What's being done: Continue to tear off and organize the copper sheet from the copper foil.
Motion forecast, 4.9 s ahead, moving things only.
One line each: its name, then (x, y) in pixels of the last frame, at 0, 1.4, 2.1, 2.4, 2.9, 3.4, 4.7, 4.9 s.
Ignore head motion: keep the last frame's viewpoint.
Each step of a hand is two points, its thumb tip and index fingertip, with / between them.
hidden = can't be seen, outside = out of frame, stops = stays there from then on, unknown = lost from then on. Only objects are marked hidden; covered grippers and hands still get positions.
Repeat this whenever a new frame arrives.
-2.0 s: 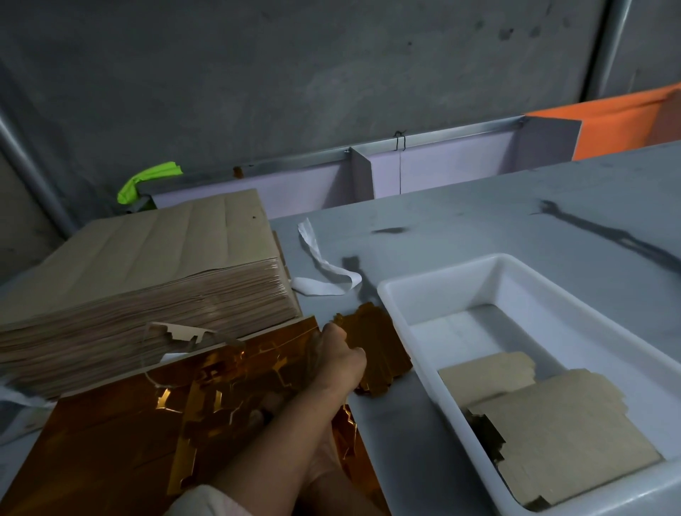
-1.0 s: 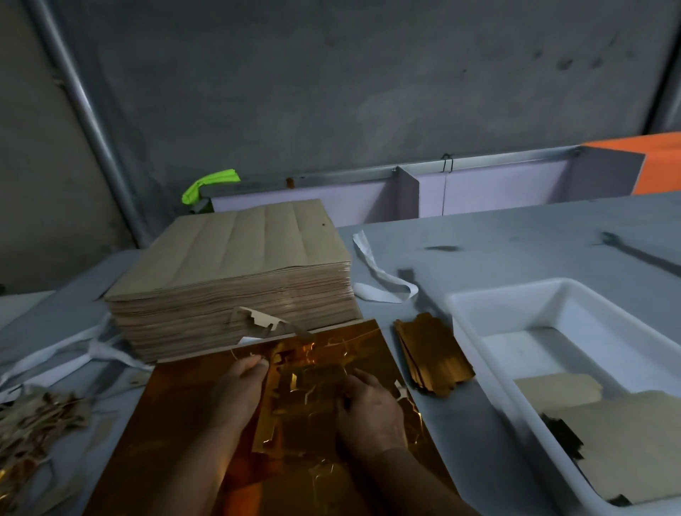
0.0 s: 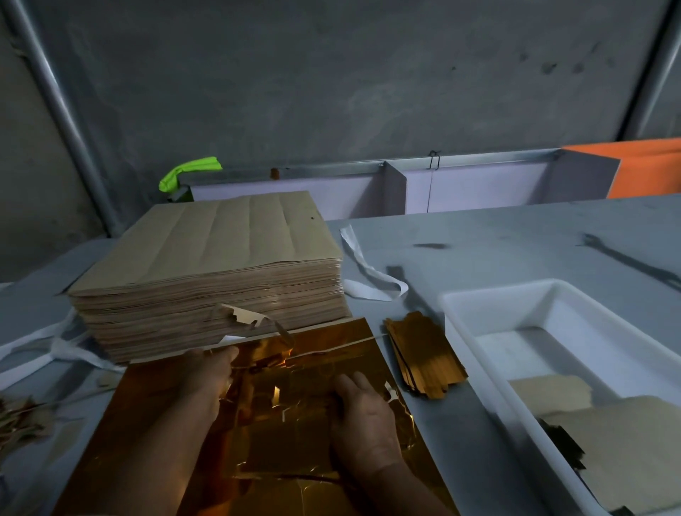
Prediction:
copper foil trim skeleton: (293, 399) (299, 403) (295, 394) (287, 399) (310, 375) (334, 366) (266, 387) (312, 403)
left hand: (237, 351)/(225, 351) (316, 392)/(300, 382) (269, 386)/(272, 371) (275, 382)/(281, 367) (304, 376)/(304, 364) (372, 439)/(333, 357) (256, 381)/(268, 362) (295, 391)/(322, 385)
right hand: (326, 394)/(318, 384) (297, 368)/(293, 380) (336, 323)/(332, 337) (256, 423)/(284, 329) (313, 353)/(303, 353) (352, 325)/(333, 330) (291, 390)/(289, 384) (307, 371)/(295, 382)

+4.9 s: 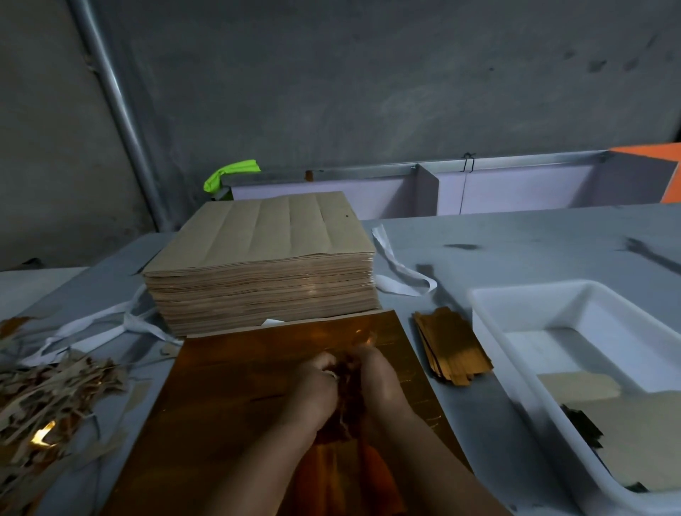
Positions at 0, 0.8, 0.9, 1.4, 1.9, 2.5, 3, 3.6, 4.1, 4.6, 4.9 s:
copper foil trim skeleton: (346, 378) (337, 361) (339, 359) (279, 352) (132, 372) hidden hidden hidden hidden hidden hidden
tiny bent paper sliver: hidden hidden hidden hidden hidden (329, 395) (329, 395) (325, 391) (327, 393) (259, 378) (181, 395)
left hand: (331, 366)/(355, 362) (341, 349)/(357, 352) (346, 347)/(358, 350) (302, 355)/(296, 346) (136, 388)/(134, 357) (105, 402)/(110, 367) (302, 379)/(299, 356) (333, 388)/(330, 374) (323, 372)/(328, 376) (250, 367)/(257, 368) (166, 386)/(172, 388)
right hand: (342, 349)/(331, 359) (330, 351)/(329, 335) (336, 350)/(339, 328) (273, 361)/(302, 316) (317, 380)/(335, 327) (369, 380)/(372, 352) (352, 384)/(343, 366) (357, 380)/(345, 372) stops

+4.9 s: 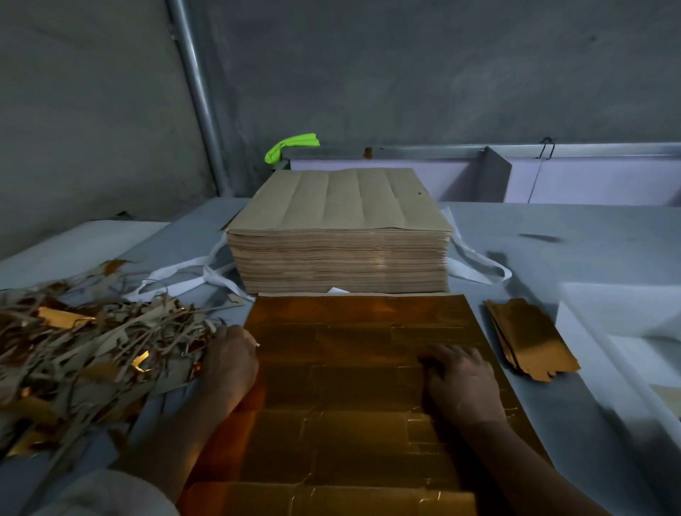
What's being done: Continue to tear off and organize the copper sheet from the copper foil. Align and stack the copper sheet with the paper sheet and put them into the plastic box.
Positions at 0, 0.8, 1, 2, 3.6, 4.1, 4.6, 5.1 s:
stack of copper-faced die-cut cards: (531, 338) (531, 338) (531, 338) (531, 338) hidden hidden (471, 282) (403, 296)
left hand: (245, 335)/(249, 337) (236, 336)/(244, 329) (303, 342)/(314, 326) (404, 348)/(395, 326) unknown
right hand: (427, 360)/(417, 346) (427, 359)/(417, 348) (426, 358)/(416, 350) (446, 353)/(466, 347) unknown

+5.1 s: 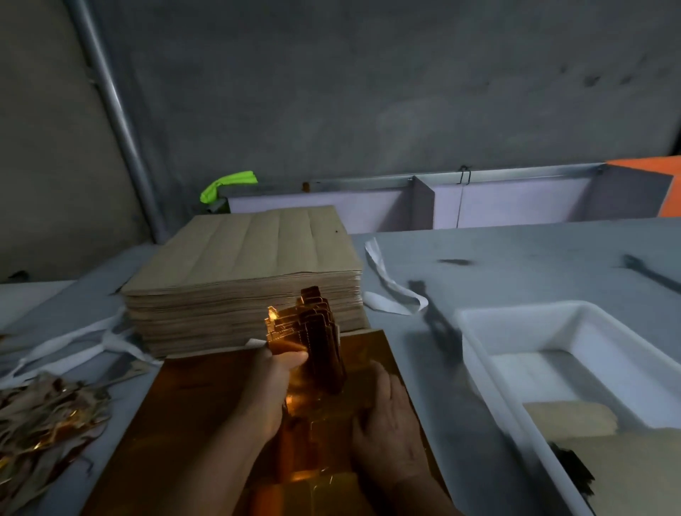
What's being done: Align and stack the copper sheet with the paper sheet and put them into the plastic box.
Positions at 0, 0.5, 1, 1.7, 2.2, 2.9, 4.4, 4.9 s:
stack of copper-faced die-cut cards: (308, 347) (317, 365) (325, 372) (333, 360) (358, 379) (357, 378) (354, 393) (358, 392)
left hand: (311, 359)/(305, 352) (317, 388)/(303, 374) (316, 400)/(312, 392) (324, 384)/(317, 366) (344, 371)/(338, 349) (336, 381)/(347, 396) (358, 373)/(364, 365) (358, 397)/(357, 362)
right hand: (354, 401)/(367, 353) (339, 415)/(334, 372) (340, 405)/(342, 365) (349, 390)/(348, 391) (372, 387)/(373, 367) (376, 396)/(384, 352) (381, 388)/(385, 355) (383, 386)/(388, 361)

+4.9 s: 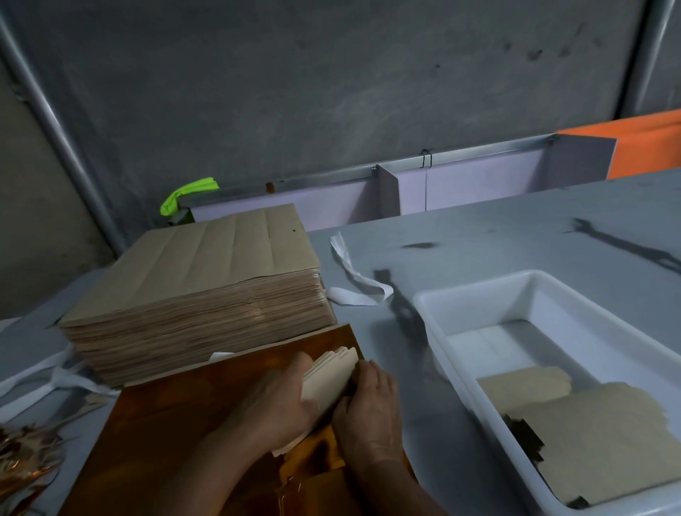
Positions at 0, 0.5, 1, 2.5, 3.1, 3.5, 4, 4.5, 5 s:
stack of copper-faced die-cut cards: (319, 394) (321, 393) (320, 397) (303, 384) (297, 362) (304, 367) (299, 349) (308, 369) (313, 365)
left hand: (322, 399)/(319, 363) (322, 400)/(318, 362) (321, 400)/(316, 368) (303, 381)/(302, 354) (301, 370)/(296, 350) (308, 367)/(305, 364) (311, 340)/(312, 350) (308, 368)/(311, 366) (307, 380)/(311, 376)
right hand: (348, 382)/(352, 356) (343, 390)/(341, 370) (346, 392)/(342, 364) (352, 378)/(350, 351) (322, 374)/(317, 352) (325, 373)/(320, 361) (298, 388)/(291, 358) (326, 372)/(313, 355) (331, 384)/(320, 371)

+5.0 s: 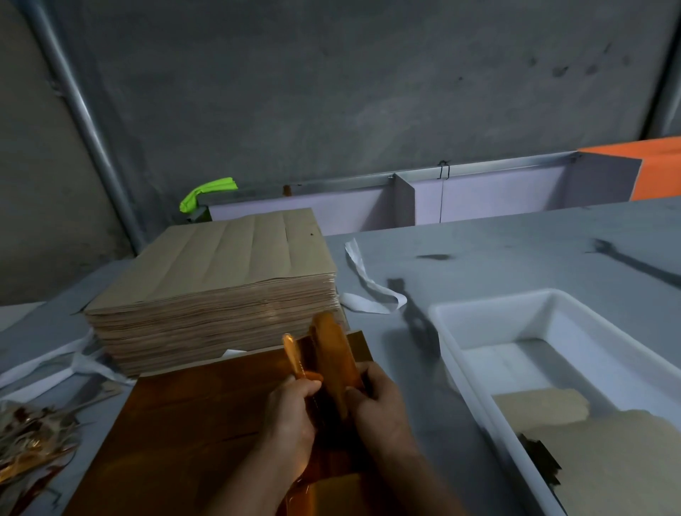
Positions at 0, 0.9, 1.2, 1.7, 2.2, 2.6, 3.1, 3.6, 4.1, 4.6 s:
stack of copper-faced die-cut cards: (327, 369) (325, 372) (325, 370) (304, 369) (303, 370) (320, 360) (296, 358) (313, 379) (314, 396) (311, 405)
left hand: (319, 383)/(324, 380) (285, 346)/(293, 333) (297, 353)/(299, 347) (309, 362)/(307, 362) (307, 364)/(305, 365) (298, 349)/(286, 351) (296, 356)/(290, 337) (310, 374)/(297, 344) (286, 339)/(311, 343) (283, 345)/(307, 346)
right hand: (343, 389)/(334, 376) (342, 390)/(337, 382) (339, 383)/(337, 376) (322, 385)/(308, 381) (321, 379)/(315, 380) (337, 371)/(330, 365) (310, 407)/(304, 377) (336, 369)/(330, 363) (331, 390)/(316, 391) (325, 402)/(311, 404)

